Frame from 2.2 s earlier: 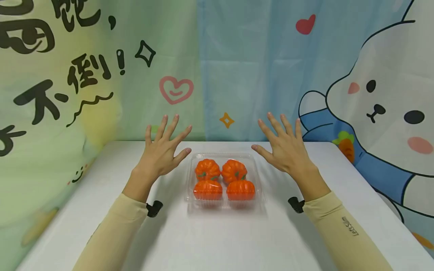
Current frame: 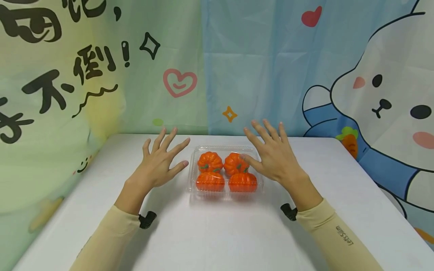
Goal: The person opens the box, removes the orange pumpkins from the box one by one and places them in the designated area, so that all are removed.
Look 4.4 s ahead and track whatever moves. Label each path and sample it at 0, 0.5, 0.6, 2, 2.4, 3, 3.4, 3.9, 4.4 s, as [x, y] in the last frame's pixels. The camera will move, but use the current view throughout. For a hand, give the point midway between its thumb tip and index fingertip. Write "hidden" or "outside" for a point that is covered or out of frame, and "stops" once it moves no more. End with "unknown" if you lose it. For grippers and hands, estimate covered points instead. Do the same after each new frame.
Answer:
left hand: [195, 151] [195, 158] [195, 159] [192, 178] [190, 181] [190, 185] [190, 187] stops
right hand: [248, 143] [242, 145] [241, 145] [218, 164] [213, 171] [206, 180] [203, 186] [202, 190] [205, 191]

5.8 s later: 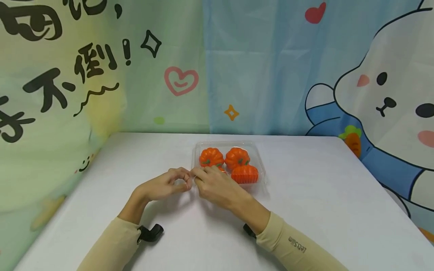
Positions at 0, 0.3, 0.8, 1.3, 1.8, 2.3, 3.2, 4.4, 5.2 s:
right hand: [205, 178] [204, 177] [204, 178] [206, 178] [206, 177] [212, 176] [228, 173] [256, 176] [257, 176]

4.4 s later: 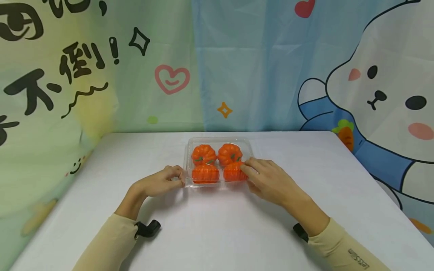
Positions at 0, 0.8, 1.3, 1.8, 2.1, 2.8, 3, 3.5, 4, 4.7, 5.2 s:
right hand: [249, 174] [250, 173] [249, 172] [249, 170] [256, 165] [253, 146] [255, 144] [258, 137] [258, 130] stops

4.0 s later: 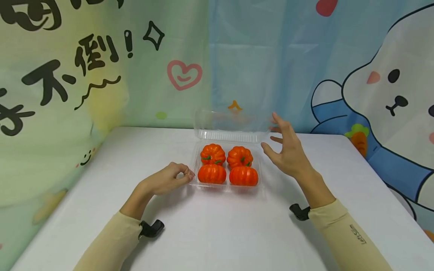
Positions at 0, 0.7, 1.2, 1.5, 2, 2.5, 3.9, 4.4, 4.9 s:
right hand: [271, 131] [269, 131] [267, 131] [264, 132] [262, 136] [261, 141] [259, 145] [259, 152] [257, 160]

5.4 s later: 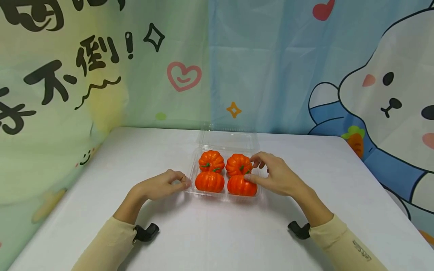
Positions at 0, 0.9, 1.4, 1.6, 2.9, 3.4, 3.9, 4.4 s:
small orange pumpkin: [242, 186] [242, 186] [240, 185] [239, 185] [249, 177] [258, 170] [268, 155] [274, 147]
right hand: [252, 169] [249, 181] [247, 181] [247, 181] [257, 174] [266, 168] [274, 156] [279, 148]

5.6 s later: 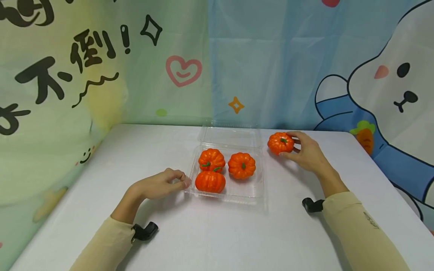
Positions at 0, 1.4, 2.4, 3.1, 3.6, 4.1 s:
right hand: [287, 144] [289, 141] [291, 142] [286, 142] [278, 144] [262, 151]

